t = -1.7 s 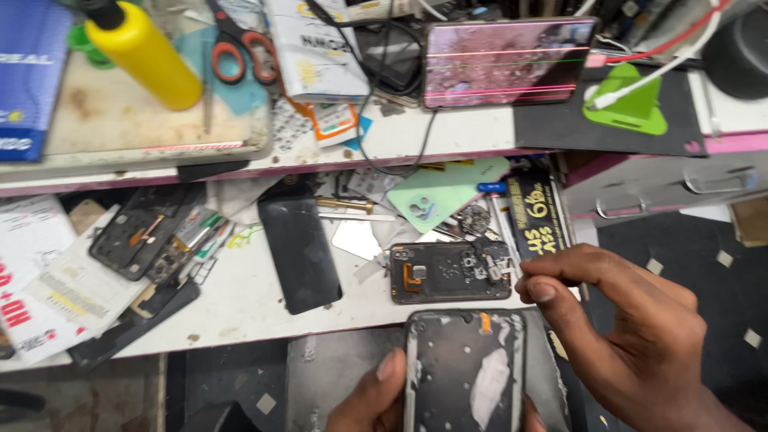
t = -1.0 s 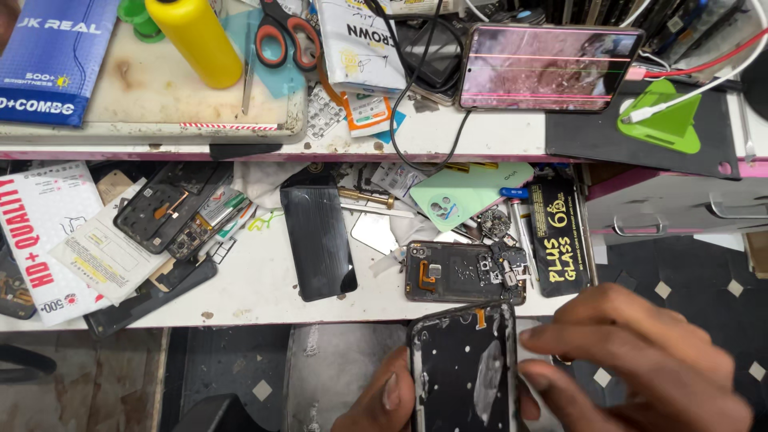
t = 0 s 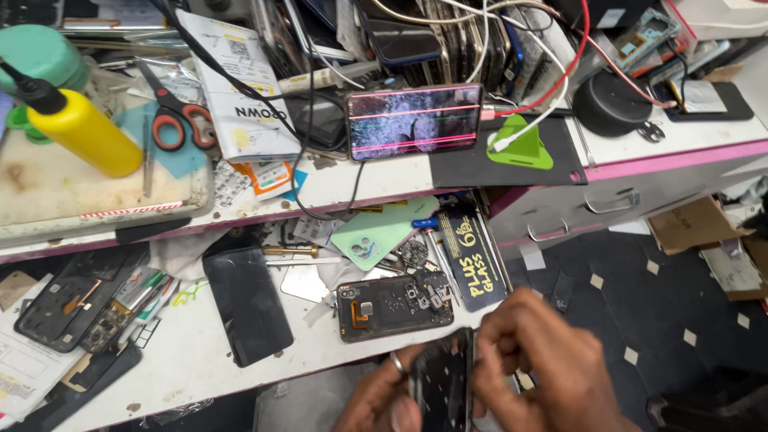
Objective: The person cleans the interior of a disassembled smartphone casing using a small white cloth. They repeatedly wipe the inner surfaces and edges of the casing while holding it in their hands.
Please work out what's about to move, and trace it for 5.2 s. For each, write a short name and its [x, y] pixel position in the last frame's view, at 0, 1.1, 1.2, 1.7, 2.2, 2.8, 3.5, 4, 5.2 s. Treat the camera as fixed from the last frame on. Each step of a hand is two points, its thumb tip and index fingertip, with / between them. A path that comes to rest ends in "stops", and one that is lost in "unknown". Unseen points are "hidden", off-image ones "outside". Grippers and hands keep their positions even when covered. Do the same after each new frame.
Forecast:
disassembled smartphone casing: [443, 394] [322, 321] [320, 315] [324, 314] [324, 321] [321, 317] [321, 316] [358, 322] [352, 361]
black Plus Glass screen protector: [470, 256] [468, 240] [475, 231] [501, 248] [492, 252] [439, 220] stops
small flat metal blade: hidden hidden [461, 267] [461, 267] [461, 267] hidden hidden hidden [420, 324]
left hand: [402, 394]/[436, 337] [264, 258]/[344, 264] [264, 256]/[342, 258] [268, 257]/[345, 259] [271, 258]/[349, 266] [265, 256]/[346, 261] [266, 256]/[343, 258] [303, 275]/[381, 266] [303, 302]/[385, 289]
right hand: [485, 344]/[497, 342] [461, 267]/[486, 245] [479, 257]/[490, 246] [507, 238]/[514, 228] [497, 224]/[499, 209] [476, 279]/[456, 257] [476, 272]/[468, 256] [470, 261]/[461, 250] [440, 319]/[445, 308]

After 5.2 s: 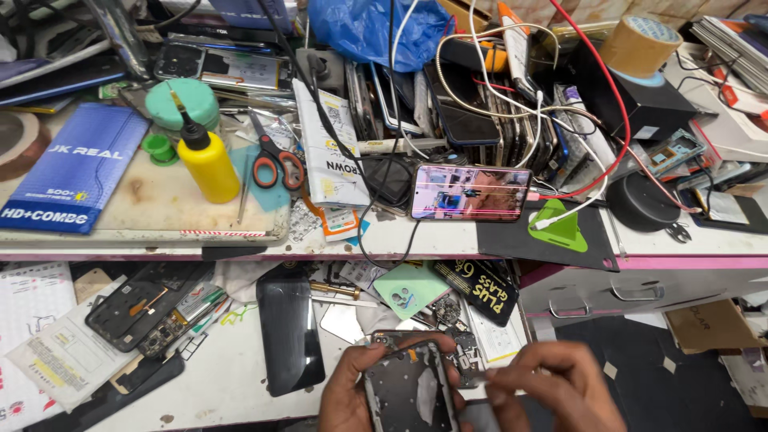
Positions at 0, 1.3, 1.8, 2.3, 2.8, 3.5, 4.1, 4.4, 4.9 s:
disassembled smartphone casing: [410, 402] [394, 422] [390, 429] [389, 429] [390, 426] [391, 427] outside stops
small flat metal blade: [473, 378] [415, 387] [410, 385] [406, 385] [398, 388] [409, 387] [412, 393] stops
left hand: [373, 340]/[444, 340] [379, 339]/[443, 348] [378, 340]/[445, 352] [378, 340]/[445, 350] [371, 335]/[442, 355] [370, 336]/[442, 358] [369, 336]/[445, 360] stops
right hand: [489, 377]/[497, 367] [423, 389]/[438, 379] [421, 389]/[431, 370] [418, 385]/[428, 369] [412, 391]/[421, 373] [422, 389]/[431, 375] [425, 393]/[434, 382] [428, 393]/[437, 381] [418, 393]/[428, 379]

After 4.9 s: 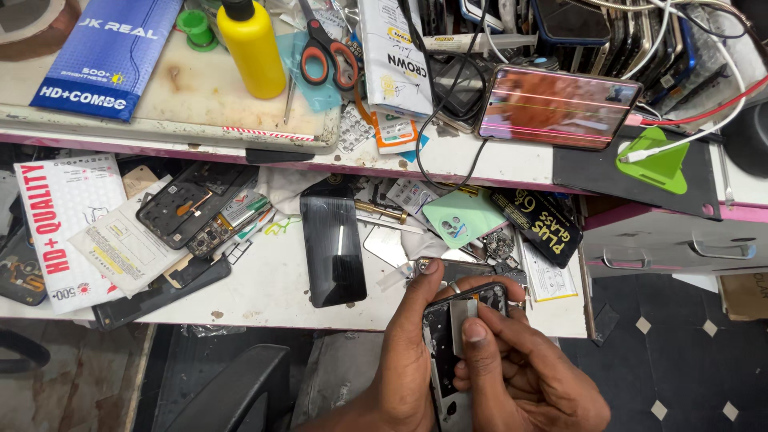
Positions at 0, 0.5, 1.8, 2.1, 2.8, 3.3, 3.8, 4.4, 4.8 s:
disassembled smartphone casing: [445, 364] [444, 364] [485, 302] [478, 349] [480, 327] [472, 328] [468, 355] [452, 359] [454, 359]
small flat metal blade: [463, 323] [457, 326] [563, 331] hidden hidden hidden [493, 329] [474, 316] [474, 316]
left hand: [428, 263]/[513, 296] [425, 264]/[508, 296] [467, 293]/[510, 295] [529, 388]/[496, 312] [536, 353]/[489, 295] [523, 323]/[497, 304] [441, 262]/[514, 276] [440, 271]/[506, 280] [442, 274]/[505, 281]
right hand: [476, 323]/[487, 310] [473, 323]/[482, 307] [566, 348]/[583, 315] [625, 363]/[630, 330] [566, 374]/[569, 357] [548, 356]/[546, 345] [510, 330]/[518, 317] [491, 316]/[500, 301] [490, 316]/[501, 301]

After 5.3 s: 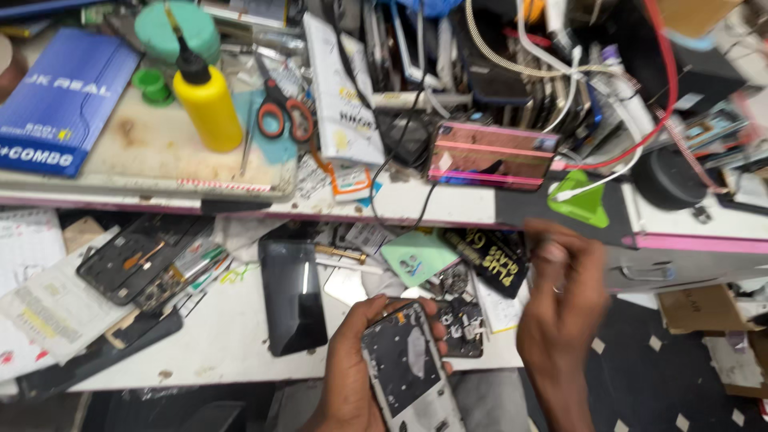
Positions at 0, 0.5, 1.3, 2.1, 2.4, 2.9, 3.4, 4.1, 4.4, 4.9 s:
right hand: [548, 244]/[542, 244] [523, 196]/[524, 201] [570, 182]/[564, 192] [563, 190]/[554, 188] [556, 198]/[549, 192] [552, 201]/[544, 197] [550, 202]/[541, 195] [517, 194]/[514, 193] [515, 189]/[513, 195] [514, 192]/[513, 186]

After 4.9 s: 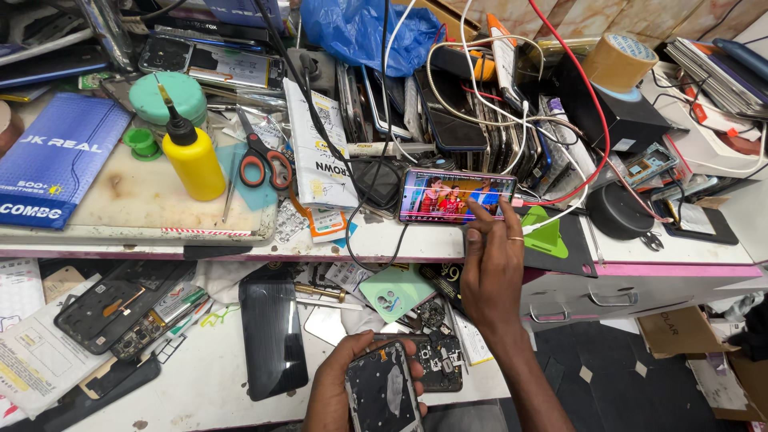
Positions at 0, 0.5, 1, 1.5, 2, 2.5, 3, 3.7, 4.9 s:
disassembled smartphone casing: [384, 397] [383, 398] [379, 394] [381, 402] [384, 405] [391, 411] [391, 424] outside outside
small flat metal blade: hidden hidden hidden [455, 373] [455, 385] [455, 397] [422, 389] [395, 396] [384, 396]
left hand: [364, 333]/[410, 347] [364, 333]/[409, 346] [354, 323]/[407, 344] [325, 309]/[403, 337] [313, 312]/[396, 333] [340, 326]/[413, 332] [357, 337]/[424, 345] [359, 349]/[429, 360] [353, 352]/[417, 355]
right hand: [472, 229]/[472, 224] [480, 228]/[479, 225] [503, 252]/[498, 245] [457, 375]/[451, 358] [444, 403]/[421, 396] [453, 400]/[454, 378] [434, 393]/[456, 373] [408, 388]/[419, 375] [398, 388]/[406, 375]

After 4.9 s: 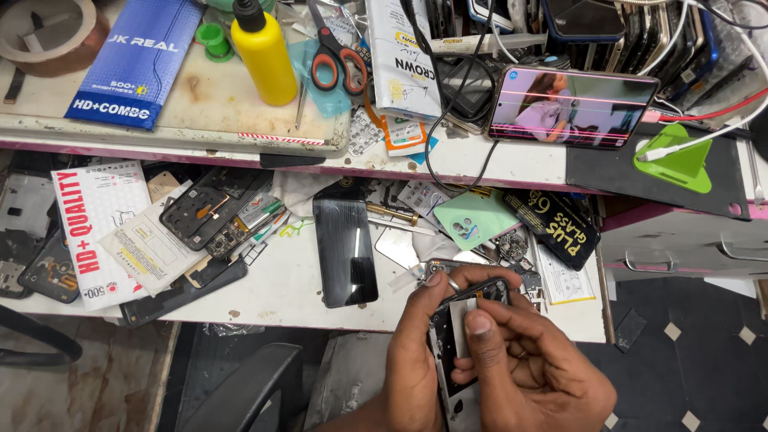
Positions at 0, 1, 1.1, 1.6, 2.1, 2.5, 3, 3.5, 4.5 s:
disassembled smartphone casing: [451, 362] [446, 341] [447, 339] [457, 327] [455, 322] [456, 322] [455, 322] [462, 344] [442, 352]
left hand: [432, 273]/[508, 284] [434, 272]/[507, 279] [434, 275]/[505, 283] [416, 252]/[486, 262] [419, 251]/[488, 263] [421, 250]/[489, 262] [422, 247]/[490, 259] [425, 258]/[493, 262] [428, 267]/[507, 281]
right hand: [480, 317]/[489, 305] [473, 312]/[481, 298] [474, 312]/[481, 297] [624, 236]/[616, 225] [588, 133]/[590, 84] [588, 134]/[593, 82] [623, 124]/[632, 98] [577, 309]/[576, 295] [469, 325]/[481, 300]

